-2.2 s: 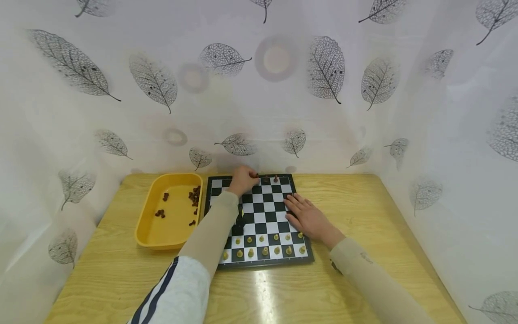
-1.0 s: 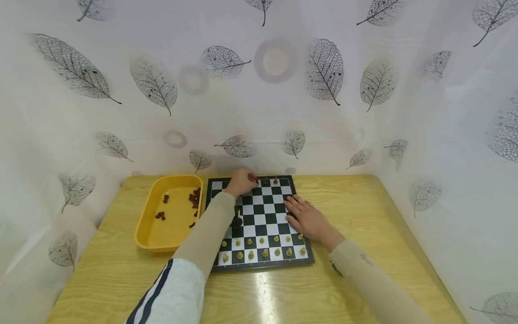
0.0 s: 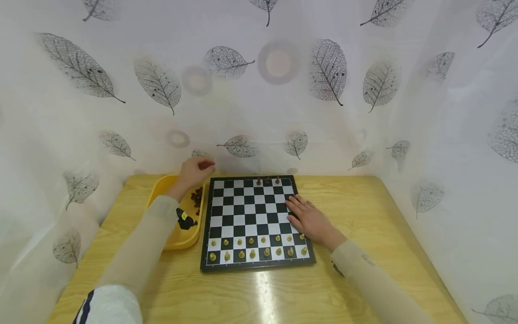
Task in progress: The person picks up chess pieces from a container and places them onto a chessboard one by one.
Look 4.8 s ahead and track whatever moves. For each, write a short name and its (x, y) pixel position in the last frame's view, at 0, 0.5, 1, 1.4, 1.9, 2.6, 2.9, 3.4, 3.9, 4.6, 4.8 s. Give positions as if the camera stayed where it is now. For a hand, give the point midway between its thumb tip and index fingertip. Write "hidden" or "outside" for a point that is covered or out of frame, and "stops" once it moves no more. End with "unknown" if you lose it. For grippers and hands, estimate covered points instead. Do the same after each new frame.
dark brown chess pawn: hidden hidden hidden hidden hidden (192, 194) (189, 188) (190, 178) (209, 169) (235, 170) (242, 173)
left hand: (214, 166) (200, 174) (195, 185) (193, 190) (191, 193) (191, 195) (189, 190) (190, 179) (210, 170) (236, 172) (244, 175)

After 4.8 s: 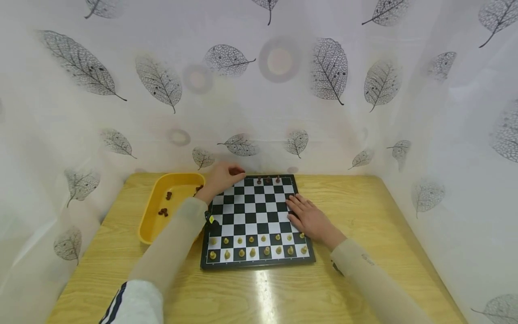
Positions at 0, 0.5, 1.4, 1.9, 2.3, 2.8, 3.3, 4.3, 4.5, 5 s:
dark brown chess pawn: (243, 172) (258, 178) (280, 187) (285, 188) (287, 188) stops
left hand: (244, 173) (260, 180) (281, 188) (286, 187) (288, 188) (290, 188) (290, 187) (270, 170) (257, 167) (222, 166)

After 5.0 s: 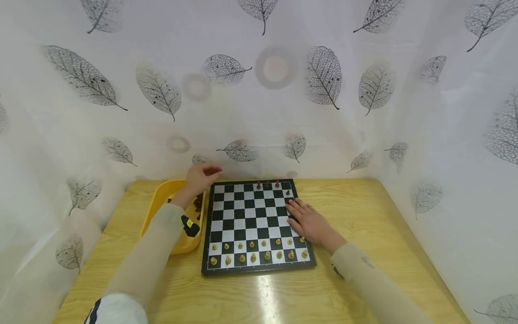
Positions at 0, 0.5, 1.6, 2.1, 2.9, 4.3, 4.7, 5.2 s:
dark brown chess piece: hidden hidden hidden hidden (199, 193) (193, 183) (195, 178) (203, 172)
left hand: (221, 171) (201, 179) (194, 191) (197, 193) (198, 194) (192, 184) (195, 179) (204, 174)

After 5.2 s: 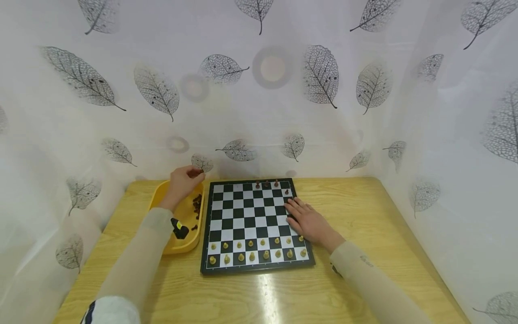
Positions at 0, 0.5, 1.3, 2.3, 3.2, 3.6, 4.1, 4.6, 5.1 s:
dark brown chess piece: (202, 172) (214, 169) (242, 168) (267, 169) (281, 174) (284, 178) (284, 181) stops
left hand: (203, 174) (215, 170) (243, 170) (268, 171) (283, 176) (286, 180) stops

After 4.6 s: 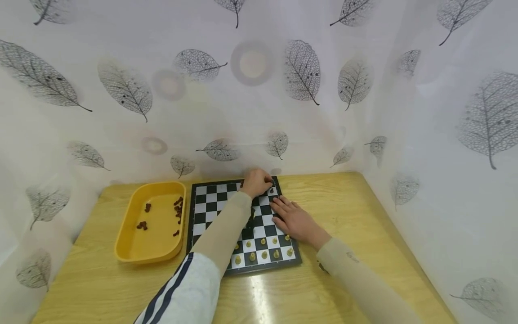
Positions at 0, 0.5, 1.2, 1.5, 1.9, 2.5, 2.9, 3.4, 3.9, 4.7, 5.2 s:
left hand: (272, 183) (271, 181) (271, 182) (268, 174) (257, 161) (214, 164) (187, 170) (171, 182) (169, 193) (174, 199) (176, 202)

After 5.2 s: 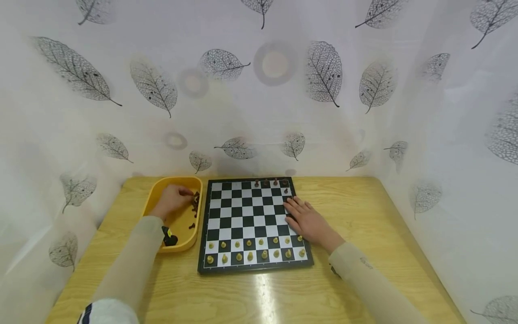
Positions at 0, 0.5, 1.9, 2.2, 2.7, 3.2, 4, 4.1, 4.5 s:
dark brown chess piece: (196, 194) (192, 192) (190, 186) (190, 181) (200, 175) (215, 173) (234, 174) (236, 173) (240, 175)
left hand: (193, 197) (189, 193) (186, 186) (187, 181) (197, 175) (214, 172) (235, 174) (237, 175) (242, 177)

